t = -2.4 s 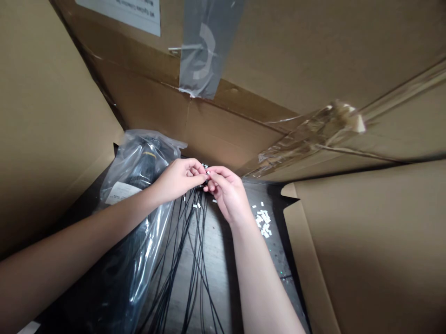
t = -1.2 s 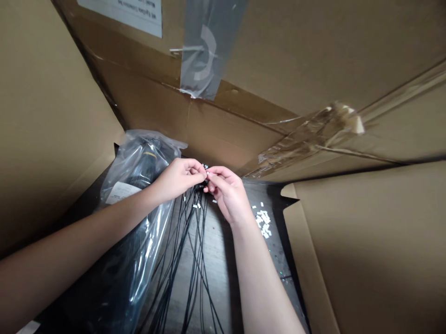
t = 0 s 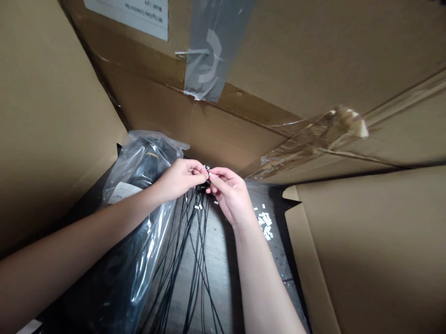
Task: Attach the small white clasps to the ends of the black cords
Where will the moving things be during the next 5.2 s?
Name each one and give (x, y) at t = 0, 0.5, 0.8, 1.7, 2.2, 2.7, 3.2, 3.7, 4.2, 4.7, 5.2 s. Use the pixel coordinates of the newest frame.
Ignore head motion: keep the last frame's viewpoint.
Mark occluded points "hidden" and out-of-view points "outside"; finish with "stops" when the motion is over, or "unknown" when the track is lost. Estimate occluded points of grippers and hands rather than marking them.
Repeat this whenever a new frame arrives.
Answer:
bunch of thin black cords: (190, 238) (190, 238) (190, 239) (188, 222) (187, 232) (188, 233) (188, 235) stops

